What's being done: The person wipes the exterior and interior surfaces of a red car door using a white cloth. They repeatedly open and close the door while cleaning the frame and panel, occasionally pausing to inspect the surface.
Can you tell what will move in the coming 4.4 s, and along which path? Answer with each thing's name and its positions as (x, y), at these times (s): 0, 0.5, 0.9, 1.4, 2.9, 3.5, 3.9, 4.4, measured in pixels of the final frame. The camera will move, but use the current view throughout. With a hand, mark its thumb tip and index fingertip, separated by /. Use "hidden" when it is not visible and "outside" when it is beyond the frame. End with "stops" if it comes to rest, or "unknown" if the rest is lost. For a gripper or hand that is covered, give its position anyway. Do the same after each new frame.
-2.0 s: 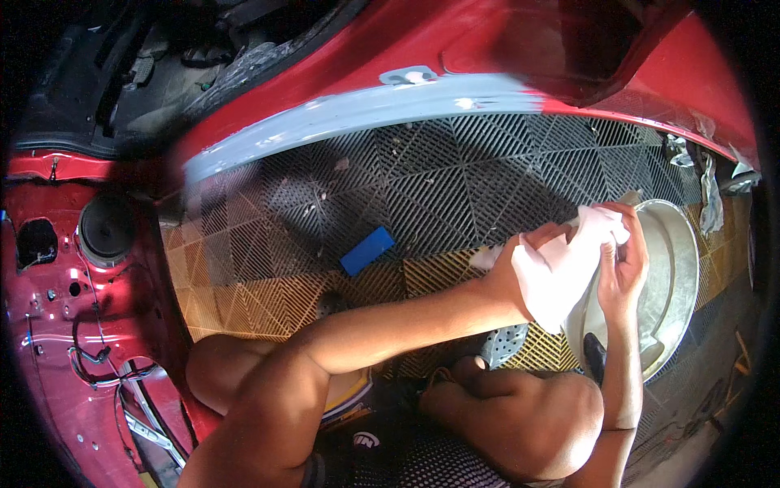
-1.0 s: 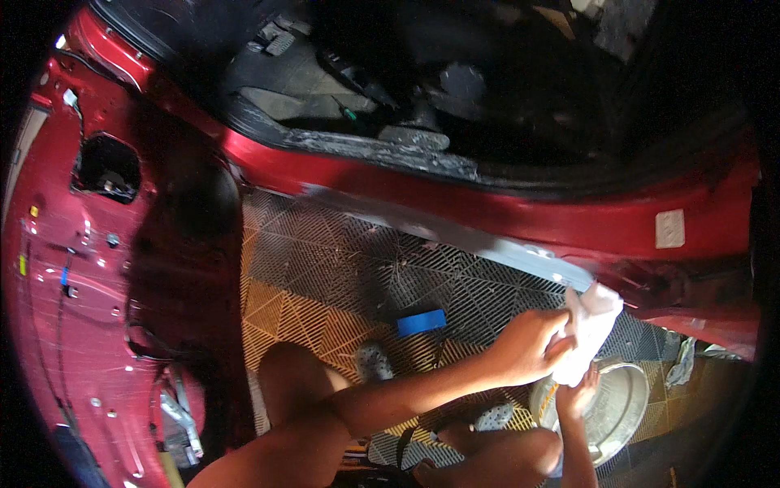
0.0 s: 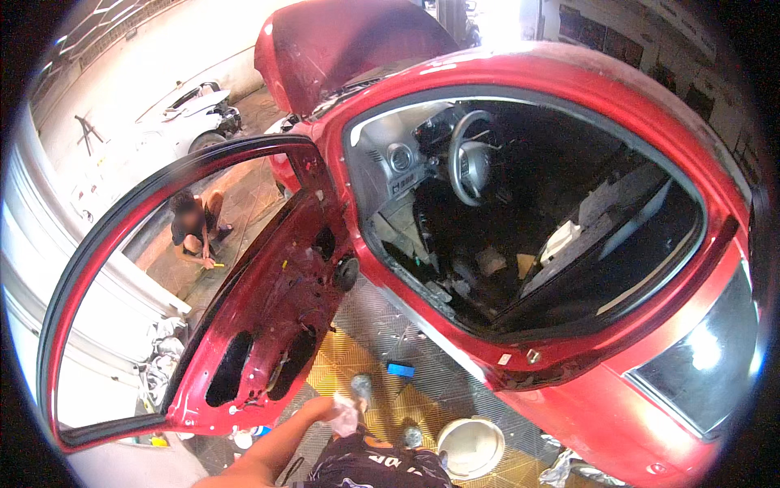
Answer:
white cloth: (346, 416) (319, 462) (319, 453) (303, 477) (302, 464) (311, 463) (300, 466) (296, 477)
left hand: (344, 415)/(333, 411) (317, 457)/(307, 459) (315, 457)/(310, 461) (298, 473)/(293, 476) (301, 464)/(298, 467) (308, 464)/(303, 465) (297, 464)/(291, 464) (297, 476)/(290, 475)
right hand: (476, 476)/(476, 479) (501, 430)/(501, 431) (470, 436)/(473, 435) (469, 461)/(466, 465) (355, 483)/(384, 476) (431, 485)/(443, 481) (398, 433)/(406, 432) (437, 460)/(439, 461)

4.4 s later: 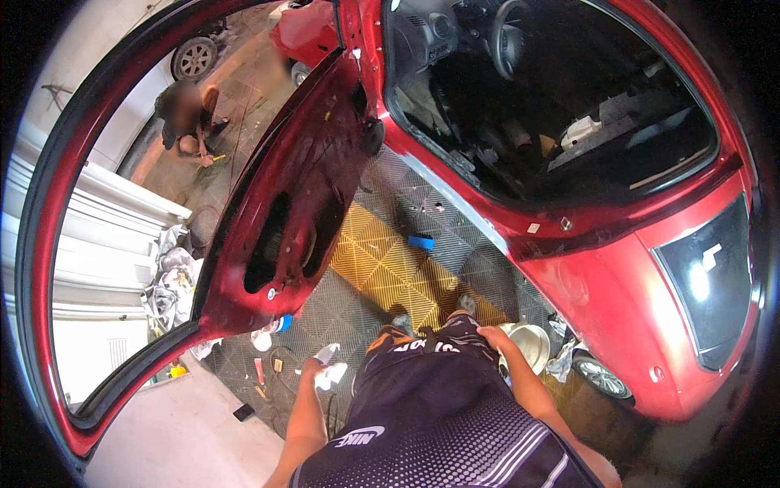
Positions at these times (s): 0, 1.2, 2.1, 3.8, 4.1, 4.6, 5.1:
white cloth: (329, 368) (487, 216) (458, 196) (398, 132) (394, 147) (477, 237) (493, 305)
left hand: (331, 367)/(322, 367) (342, 207)/(335, 195) (199, 152)/(181, 163) unknown
right hand: (476, 329)/(475, 331) (483, 205)/(479, 212) (446, 207)/(448, 200) (375, 144)/(374, 134) (394, 167)/(391, 155) (472, 248)/(470, 243) (490, 303)/(494, 300)

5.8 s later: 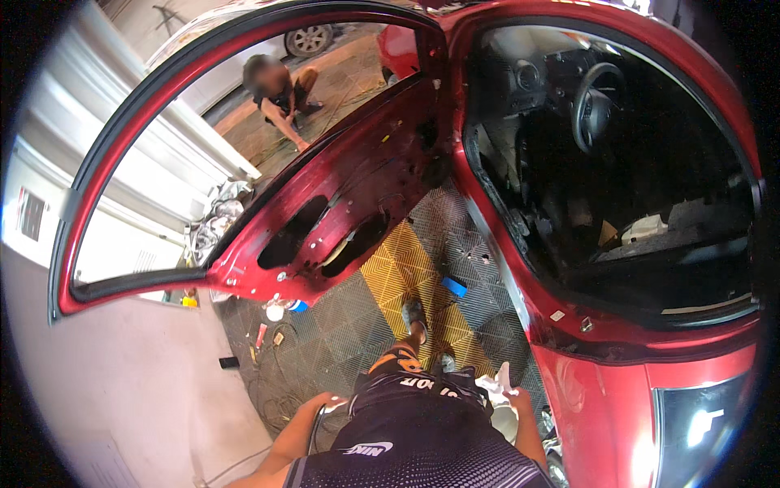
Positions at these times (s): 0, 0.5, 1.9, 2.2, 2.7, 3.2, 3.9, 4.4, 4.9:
white cloth: (496, 387) (514, 406) (473, 388) (451, 381) (431, 341) (441, 291) (385, 252) (398, 296) (384, 276)
left hand: (346, 399)/(341, 395) (342, 400)/(337, 396) (304, 401)/(303, 399) (320, 376)/(318, 366) (390, 354)/(395, 339) (391, 302)/(393, 290) (342, 224)/(349, 212) (389, 309)/(405, 262) (373, 280)/(395, 252)
right hand: (503, 394)/(514, 391) (511, 403)/(523, 398) (476, 395)/(488, 393) (465, 388)/(467, 385) (476, 342)/(478, 328) (494, 296)/(497, 287) (421, 302)/(426, 289) (395, 308)/(394, 282) (389, 301)/(392, 264)

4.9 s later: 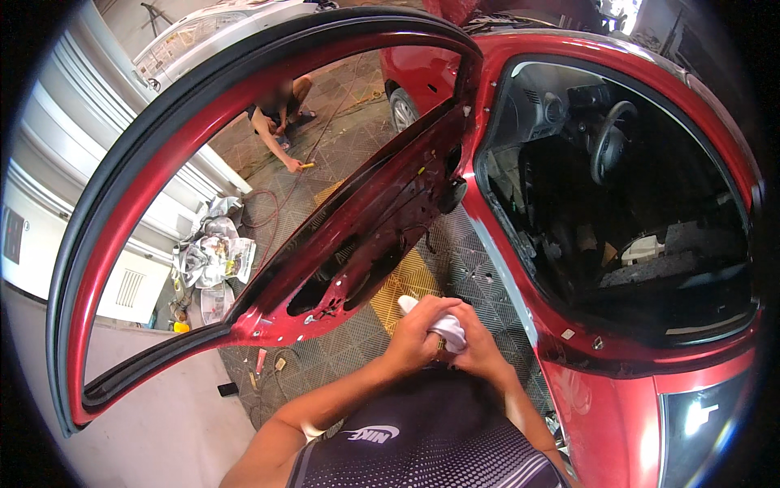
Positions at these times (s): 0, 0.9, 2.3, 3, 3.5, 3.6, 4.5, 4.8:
white cloth: (441, 327) (456, 348) (469, 343) (592, 265) (591, 244) (589, 247) (596, 255) (596, 255)
left hand: (433, 333)/(458, 305) (451, 356)/(465, 315) (429, 359)/(436, 321) (366, 390)/(358, 383) (406, 401)/(396, 394) (400, 406)/(390, 400) (397, 396)/(387, 391) (407, 385)/(394, 380)
right hand: (443, 348)/(446, 313) (461, 358)/(459, 335) (456, 341)/(460, 330) (593, 258)/(602, 253) (590, 238)/(596, 237) (583, 243)/(590, 242) (533, 302)/(537, 311) (520, 319)/(525, 320)

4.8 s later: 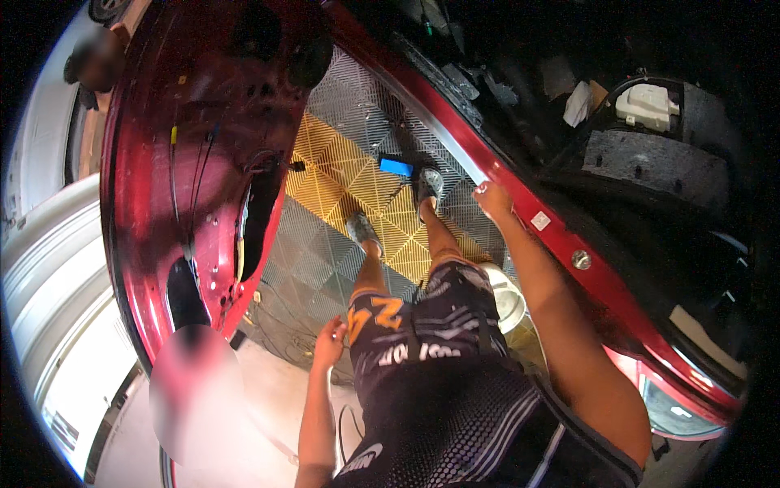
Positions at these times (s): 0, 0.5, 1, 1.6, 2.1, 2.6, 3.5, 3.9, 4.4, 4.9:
blue sanding block: (395, 167) (397, 166) (397, 188) (391, 304) (352, 336) (366, 399) (357, 394) (297, 376) (291, 351) (273, 345)
left hand: (346, 328)/(336, 319) (361, 306)/(332, 286) (355, 307)/(327, 287) (369, 322)/(374, 294) (356, 367)/(335, 356) (369, 408)/(358, 411) (351, 406)/(352, 406) (293, 392)/(294, 394) (282, 362)/(282, 366) (269, 373)/(270, 371)
right hand: (474, 194)/(481, 192) (415, 177)/(417, 173) (396, 200)/(410, 202) (403, 320)/(407, 295) (428, 345)/(424, 323) (481, 309)/(485, 308) (358, 308)/(363, 303) (317, 325)/(330, 321) (326, 368)/(330, 349) (303, 372)/(312, 363)

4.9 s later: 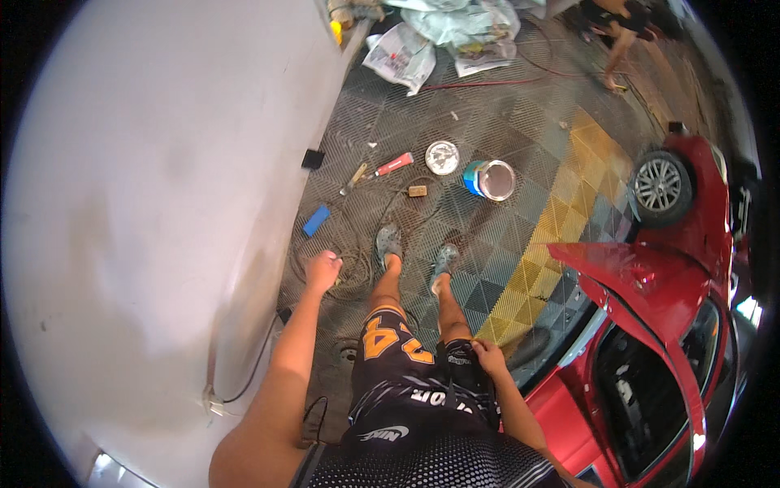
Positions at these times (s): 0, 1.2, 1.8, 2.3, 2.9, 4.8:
red car door: (634, 287) (634, 287) (657, 307) (661, 309) (673, 318) (661, 354)
left hand: (340, 264)/(333, 260) (448, 317)/(443, 301) (419, 261)/(411, 251) (350, 198)/(343, 196) (356, 172)/(355, 175) (426, 159)/(422, 158)
right hand: (473, 345)/(476, 342) (472, 394)/(468, 398) (668, 423)/(684, 419) (688, 408)/(692, 421) (683, 421)/(685, 431) (634, 470)/(642, 465)

